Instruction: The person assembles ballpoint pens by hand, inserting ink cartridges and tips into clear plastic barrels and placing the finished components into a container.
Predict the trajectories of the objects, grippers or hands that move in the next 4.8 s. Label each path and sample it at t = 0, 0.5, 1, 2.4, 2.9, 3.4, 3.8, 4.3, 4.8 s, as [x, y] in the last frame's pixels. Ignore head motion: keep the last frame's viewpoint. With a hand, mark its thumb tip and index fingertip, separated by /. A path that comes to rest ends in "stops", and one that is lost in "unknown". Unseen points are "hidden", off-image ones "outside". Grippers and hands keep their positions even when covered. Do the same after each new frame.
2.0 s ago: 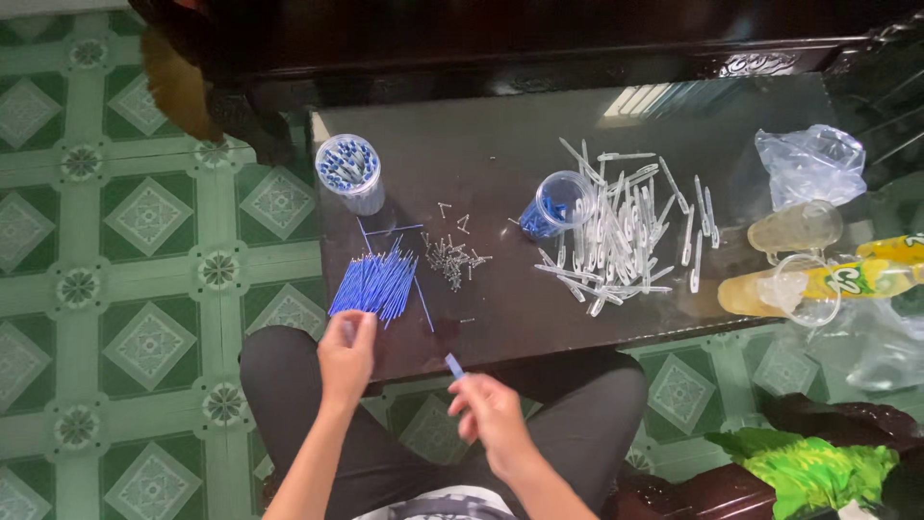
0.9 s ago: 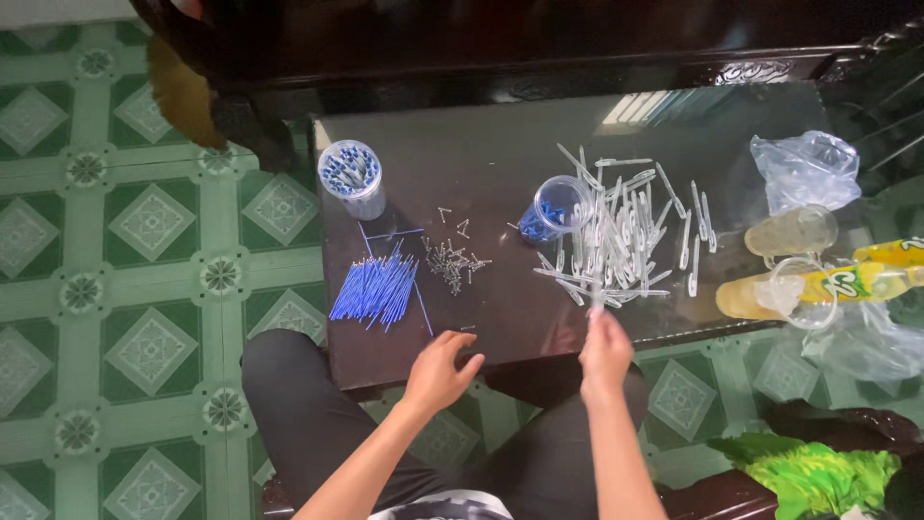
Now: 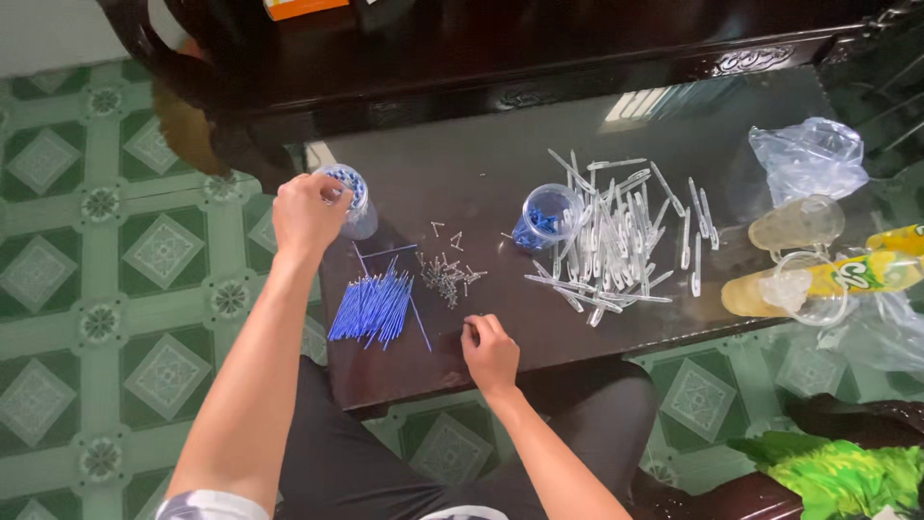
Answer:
clear pen barrel: hidden [318, 166] [454, 344] [410, 331] [428, 343] [429, 344] [427, 346] [419, 370] [418, 360]
left hand: [346, 198]/[340, 194] [309, 172]/[310, 157] [433, 378]/[442, 376] [378, 298]/[380, 306] [416, 310]/[409, 326] [423, 315]/[416, 330] [405, 312]/[403, 331] [414, 362]/[420, 349] [407, 346]/[414, 335]
right hand: [467, 328]/[466, 323] [495, 319]/[489, 320] [440, 369]/[436, 361] [464, 364]/[450, 360] [454, 372]/[449, 382] [448, 372]/[441, 365] [444, 368]/[442, 371] [443, 396]/[448, 405] [440, 382]/[440, 385]

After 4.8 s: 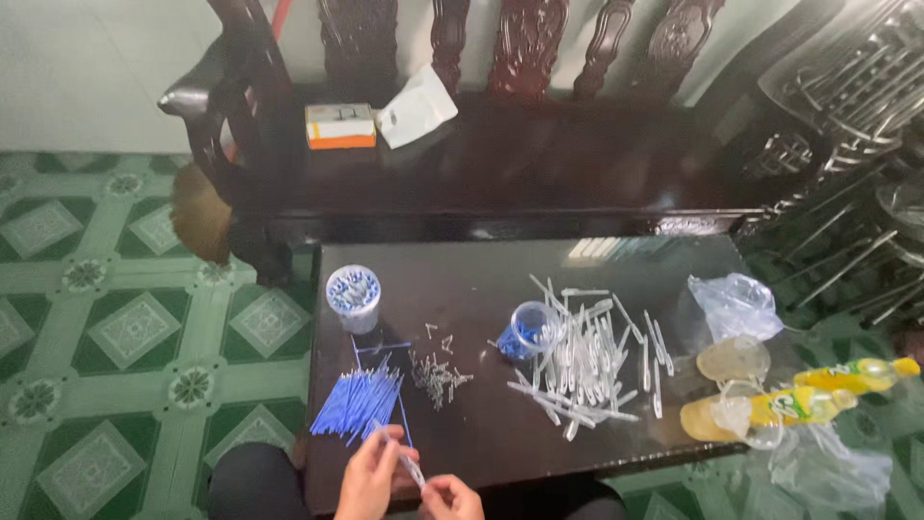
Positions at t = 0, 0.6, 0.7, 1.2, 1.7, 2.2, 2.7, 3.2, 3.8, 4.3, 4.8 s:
clear pen barrel: [403, 458] [394, 447] [388, 439] [403, 428] [372, 387] [400, 440] [419, 391] [404, 445] [365, 405] [417, 464] [577, 383]
blue ink refill: hidden hidden [414, 474] [421, 470] [428, 466] [431, 467] [460, 479] [419, 472] [367, 388] hidden hidden
blue pen plunger: hidden hidden hidden hidden [437, 484] [437, 485] [466, 507] hidden hidden [561, 359] [561, 359]
left hand: [396, 440]/[403, 430] [389, 435]/[397, 425] [385, 428]/[392, 418] [401, 418]/[409, 406] [370, 380]/[378, 368] [425, 454]/[426, 452] [439, 392]/[428, 388] [416, 453]/[419, 464] [376, 404]/[378, 394] [411, 447]/[426, 440] [418, 462]/[422, 453]
right hand: [421, 485]/[421, 488] [417, 484]/[418, 491] [422, 488]/[421, 494] [426, 468]/[416, 474] [438, 484]/[432, 492] [435, 477]/[429, 483] [463, 502]/[462, 508] [420, 492]/[414, 494] [554, 431]/[551, 428] [421, 478]/[409, 483] [579, 394]/[578, 387]

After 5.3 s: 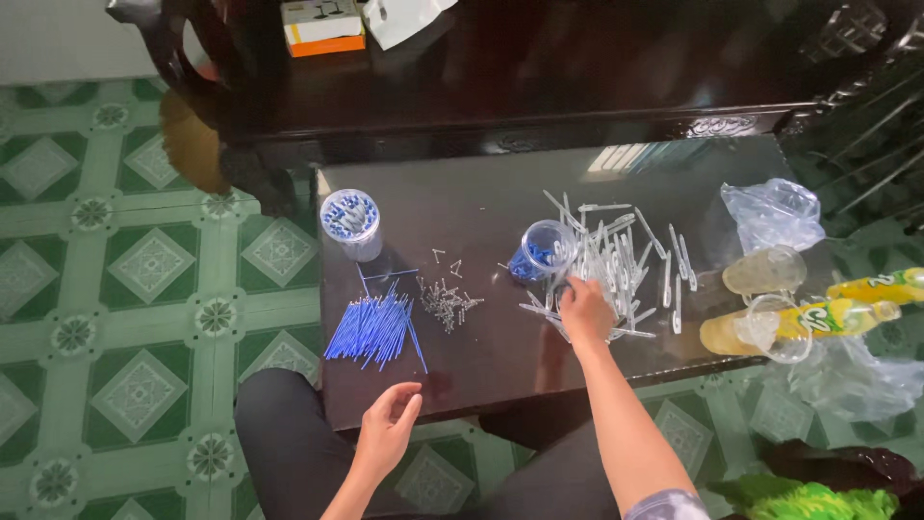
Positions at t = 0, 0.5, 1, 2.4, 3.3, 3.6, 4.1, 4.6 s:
blue pen plunger: [572, 282] [584, 244] hidden hidden hidden hidden hidden hidden
clear pen barrel: hidden hidden hidden [436, 375] [391, 304] [401, 330] [356, 325] [365, 368]
blue ink refill: hidden hidden hidden hidden [435, 343] [429, 366] [457, 322] [401, 366]
blue pen plunger: hidden hidden hidden hidden [467, 372] [436, 379] [459, 328] [414, 351]
left hand: [416, 398]/[422, 390] [369, 282]/[367, 285] [315, 216]/[324, 217] [432, 359]/[438, 358] [381, 288]/[385, 290] [389, 307]/[389, 308] [353, 309]/[353, 305] [369, 373]/[378, 372]
right hand: [570, 289]/[568, 280] [585, 247]/[584, 236] [490, 427]/[482, 422] [458, 408]/[451, 431] [472, 385]/[461, 384] [446, 386]/[440, 395] [465, 334]/[455, 343] [410, 377]/[405, 382]

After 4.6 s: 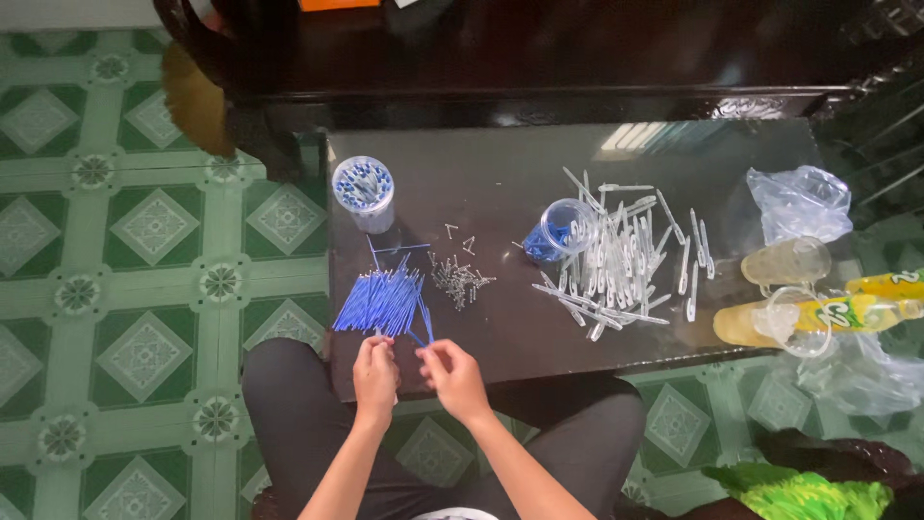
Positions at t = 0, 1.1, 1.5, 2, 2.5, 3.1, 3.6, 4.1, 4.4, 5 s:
clear pen barrel: [378, 341] [451, 346] [632, 288] hidden hidden hidden hidden hidden hidden hidden
clear pen barrel: hidden hidden hidden hidden hidden hidden [376, 283] [427, 409] [438, 369] [434, 344]
left hand: [383, 346]/[391, 345] [449, 344]/[450, 330] [373, 199]/[368, 197] [358, 186]/[363, 190] [366, 192]/[372, 195] [361, 185]/[368, 187] [336, 303]/[348, 302] [422, 368]/[430, 360] [423, 327]/[430, 322] [411, 299]/[411, 313]
right hand: [425, 352]/[419, 356] [463, 373]/[452, 372] [617, 299]/[633, 295] [509, 387]/[499, 386] [496, 384]/[486, 385] [492, 400]/[481, 402] [416, 368]/[409, 350] [427, 416]/[408, 411] [455, 399]/[442, 422] [458, 381]/[461, 400]

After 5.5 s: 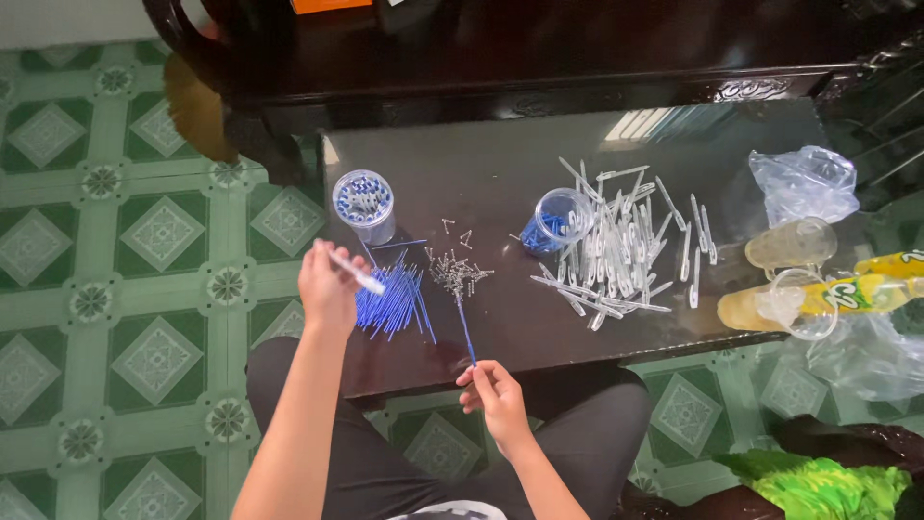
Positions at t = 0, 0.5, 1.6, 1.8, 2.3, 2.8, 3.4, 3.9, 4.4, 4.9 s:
clear pen barrel: [351, 269] [441, 333] [404, 367] [381, 356] [408, 357] [419, 391] [587, 295] hidden hidden hidden
blue ink refill: [465, 329] [449, 369] [512, 313] [462, 306] [422, 313] hidden hidden hidden hidden hidden
blue pen plunger: [474, 358] [453, 381] [493, 320] [452, 327] [430, 343] [524, 241] hidden hidden hidden hidden
clear pen barrel: hidden hidden hidden hidden hidden hidden hidden hidden [401, 266] [475, 352]
left hand: [319, 243]/[333, 248] [452, 348]/[455, 369] [433, 363]/[426, 369] [413, 352]/[405, 362] [422, 327]/[418, 338] [409, 334]/[435, 326] [389, 248]/[387, 240] [359, 200]/[357, 195] [355, 270]/[345, 260] [441, 377]/[441, 384]
right hand: [475, 366]/[465, 379] [455, 383]/[443, 393] [517, 310]/[504, 308] [455, 297]/[455, 304] [419, 366]/[412, 358] [548, 242]/[546, 241] [577, 308]/[581, 310] [522, 336]/[520, 339] [475, 353]/[465, 350] [485, 343]/[472, 352]

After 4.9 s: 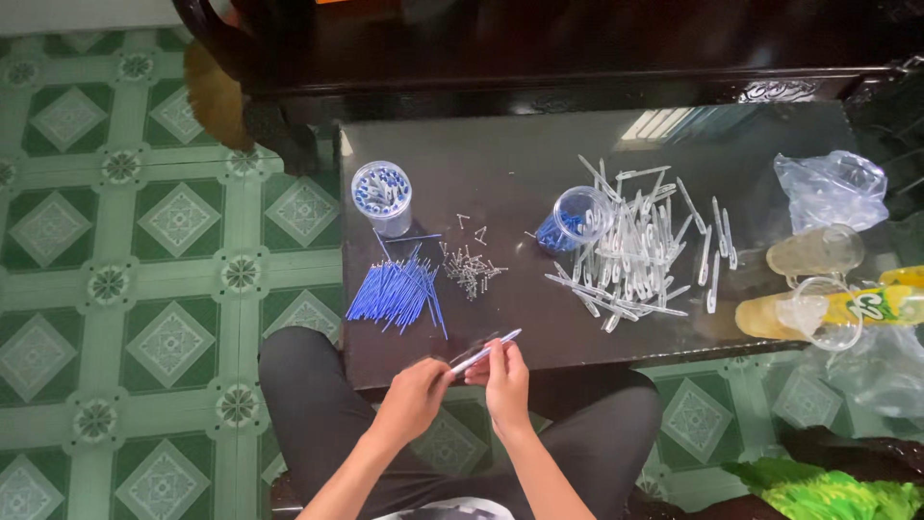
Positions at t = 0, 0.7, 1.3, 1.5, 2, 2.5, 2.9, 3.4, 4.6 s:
clear pen barrel: [485, 352] [508, 324] [515, 273] [533, 272] [517, 365] [518, 342] [652, 284] hidden hidden
blue ink refill: hidden hidden [473, 333] [460, 315] [424, 304] [420, 298] [428, 322] [437, 347] hidden
blue pen plunger: hidden [470, 369] [464, 361] [453, 356] [416, 328] [492, 267] [561, 212] hidden hidden
left hand: [451, 376]/[450, 383] [465, 387]/[470, 377] [465, 364]/[472, 367] [457, 334]/[464, 335] [413, 336]/[417, 322] [437, 299]/[435, 291] [573, 214]/[576, 206] [395, 318]/[396, 312] [382, 200]/[392, 202]
right hand: [496, 343]/[482, 352] [518, 311]/[505, 314] [521, 262]/[508, 265] [543, 257]/[527, 263] [522, 351]/[510, 355] [523, 332]/[514, 329] [637, 280]/[655, 264] [428, 357]/[427, 354] [477, 368]/[469, 363]

